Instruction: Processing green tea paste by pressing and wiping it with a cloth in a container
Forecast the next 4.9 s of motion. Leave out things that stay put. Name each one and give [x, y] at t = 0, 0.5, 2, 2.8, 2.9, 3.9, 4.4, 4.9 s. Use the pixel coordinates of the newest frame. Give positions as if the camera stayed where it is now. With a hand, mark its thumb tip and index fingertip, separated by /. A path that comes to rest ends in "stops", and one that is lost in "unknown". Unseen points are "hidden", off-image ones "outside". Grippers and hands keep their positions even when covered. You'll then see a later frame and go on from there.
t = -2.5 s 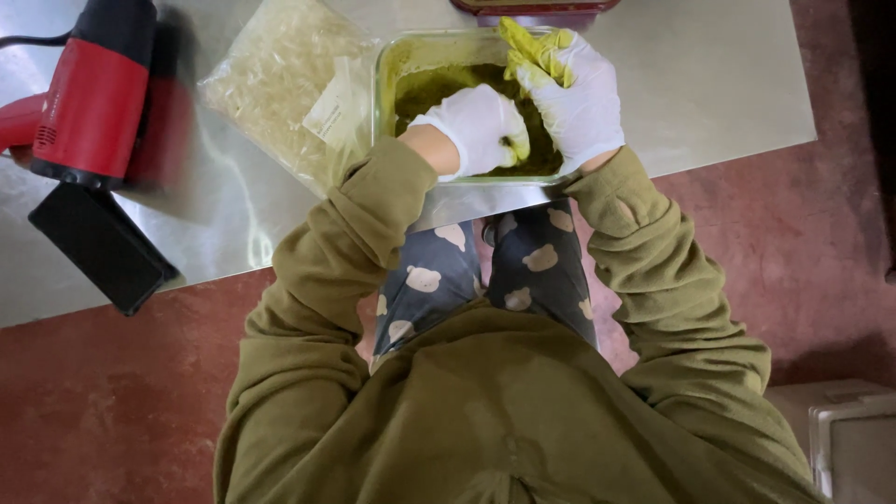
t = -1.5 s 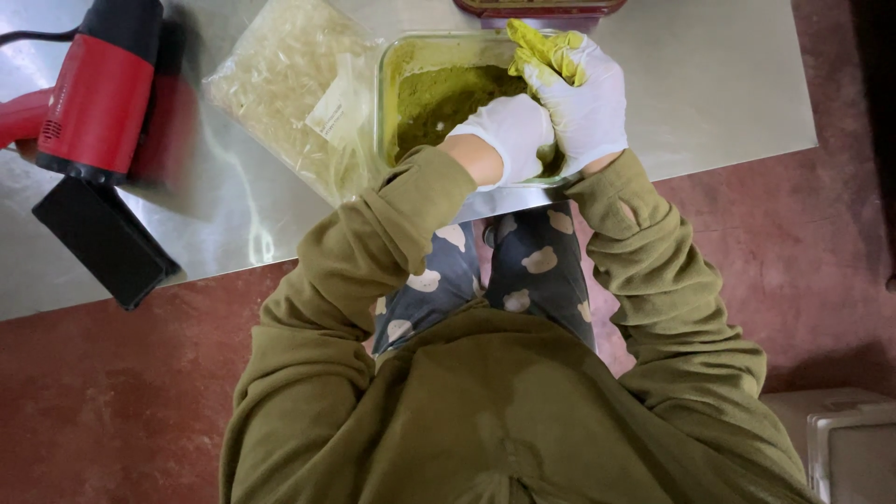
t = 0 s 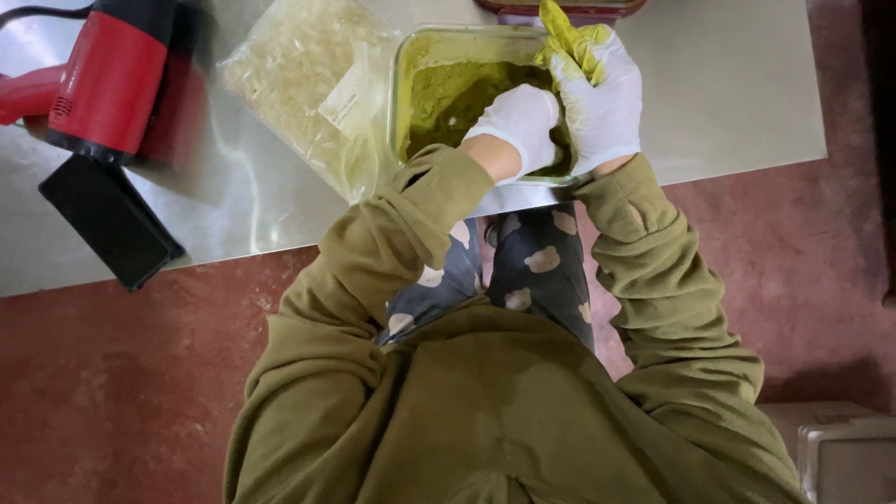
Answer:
left hand: [542, 149]/[544, 142] [555, 146]/[545, 136] [516, 144]/[536, 147] [530, 146]/[537, 156] [541, 151]/[548, 147] [515, 151]/[538, 157] [527, 153]/[530, 145] [500, 75]/[501, 54]
right hand: [552, 53]/[571, 56] [550, 53]/[559, 58] [555, 51]/[566, 45] [544, 57]/[556, 48] [539, 59]/[553, 44] [533, 62]/[532, 42] [541, 60]/[538, 39] [539, 64]/[543, 40]

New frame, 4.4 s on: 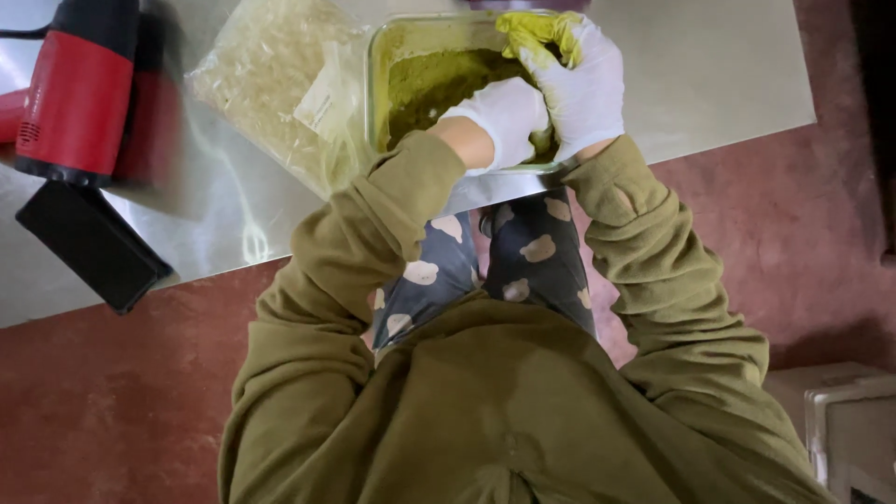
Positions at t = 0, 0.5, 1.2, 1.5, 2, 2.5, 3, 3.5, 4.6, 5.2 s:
left hand: [509, 141]/[512, 133] [473, 62]/[472, 41] [485, 57]/[479, 30] [486, 57]/[477, 29] [483, 51]/[476, 27] [475, 48]/[461, 19] [476, 51]/[468, 30] [480, 57]/[473, 36] [479, 53]/[467, 29] [482, 61]/[477, 50]
right hand: [514, 44]/[509, 22] [511, 48]/[513, 23] [500, 50]/[497, 48] [500, 54]/[499, 26] [493, 55]/[495, 27] [496, 50]/[489, 37] [503, 45]/[498, 37] [498, 45]/[506, 59] [492, 47]/[496, 29] [493, 45]/[496, 25]

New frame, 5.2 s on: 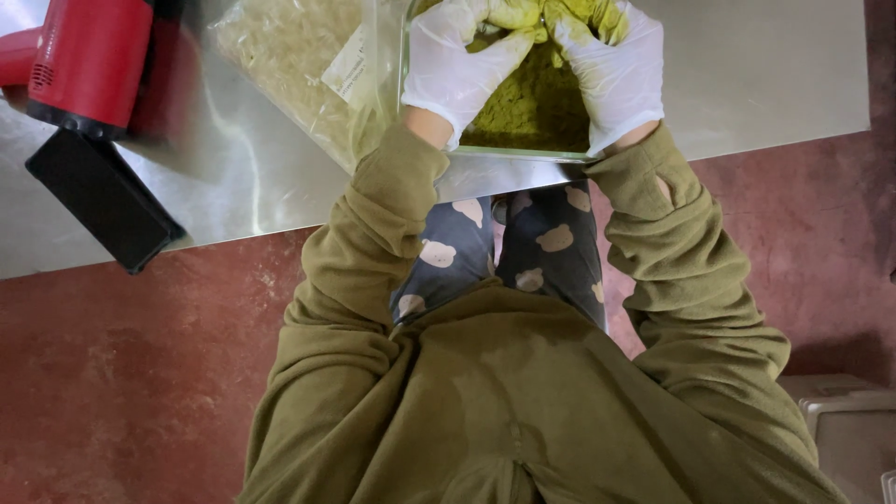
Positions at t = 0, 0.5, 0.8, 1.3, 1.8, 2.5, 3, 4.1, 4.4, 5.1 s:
left hand: [533, 33]/[529, 20] [537, 35]/[536, 27] [529, 29]/[523, 22] [528, 27]/[520, 10] [525, 27]/[521, 20] [523, 38]/[522, 20] [517, 29]/[521, 2] [508, 34]/[512, 13] [530, 48]/outside [531, 47]/[529, 10]
right hand: [547, 16]/outside [551, 13]/[552, 1] [549, 16]/[550, 0] [545, 19]/outside [541, 21]/[547, 3] [545, 24]/[546, 10] [547, 21]/[547, 9] [521, 42]/[522, 49] [528, 43]/[521, 17] [531, 47]/[526, 24]

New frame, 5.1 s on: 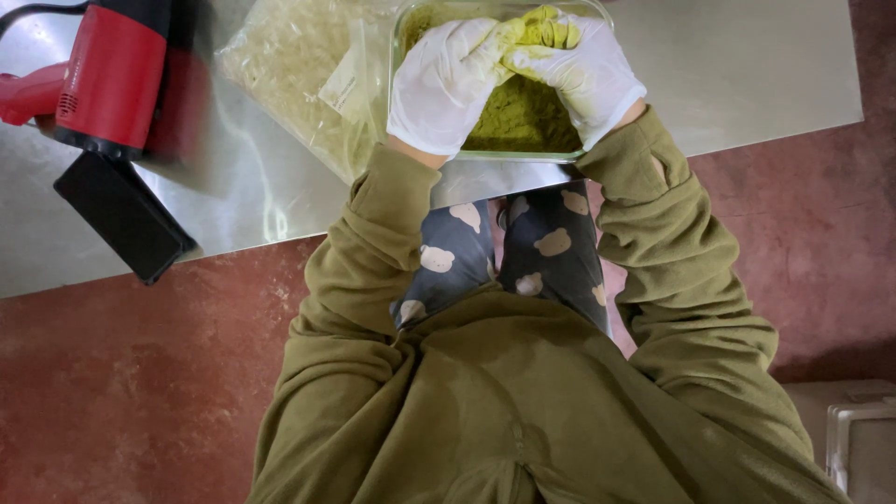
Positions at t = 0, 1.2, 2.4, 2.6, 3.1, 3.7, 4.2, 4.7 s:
clear plastic bag of empty capsules: [307, 76] [307, 76] [307, 76] [307, 76] [302, 62] stops
left hand: [511, 60]/[506, 26] [491, 50]/[518, 23] [375, 90]/[360, 68] [355, 125]/[337, 115] [377, 144]/[370, 133] [375, 137]/[375, 101] [360, 69]/[350, 37] [375, 68]/[351, 45]

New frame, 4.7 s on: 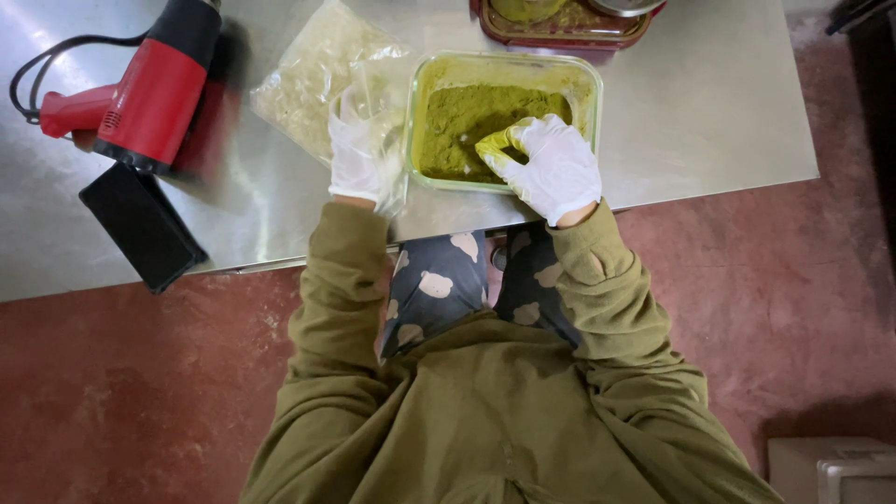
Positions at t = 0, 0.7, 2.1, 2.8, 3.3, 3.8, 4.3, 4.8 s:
left hand: [397, 106]/[376, 86] [483, 128]/[484, 116] [504, 129]/[505, 120] [496, 163]/[499, 160] [543, 169]/[539, 173] [530, 138]/[530, 136] [547, 164]/[548, 171] [542, 140]/[543, 145]
right hand: [482, 151]/[489, 144] [510, 131]/[517, 132] [530, 118]/[535, 100] [611, 86]/[590, 93] [609, 91]/[600, 72] [608, 87]/[598, 88] [604, 90]/[594, 82] [602, 88]/[593, 82]

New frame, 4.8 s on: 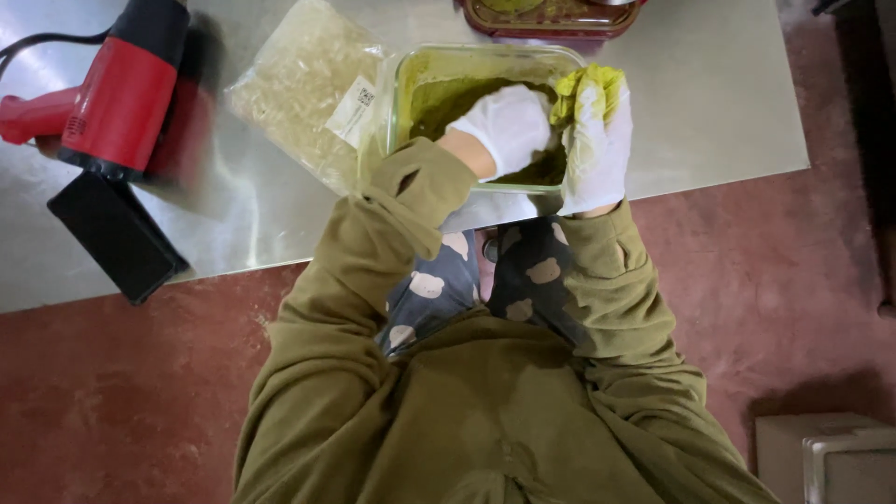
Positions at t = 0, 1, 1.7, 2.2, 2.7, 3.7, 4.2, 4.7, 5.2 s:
left hand: [530, 136]/[532, 141] [518, 168]/[530, 157] [528, 158]/[539, 148] [528, 157]/[532, 151] [537, 155]/[534, 146] [533, 167]/[542, 158] [536, 162]/[532, 157] [528, 144]/[529, 129] [500, 92]/[500, 84]
right hand: [591, 85]/[582, 78] [590, 84]/[578, 82] [590, 84]/[581, 75] [591, 86]/[582, 74] [587, 88]/[587, 66] [583, 88]/[578, 74] [584, 87]/[577, 72] [595, 84]/[578, 95] [547, 111]/[556, 81]

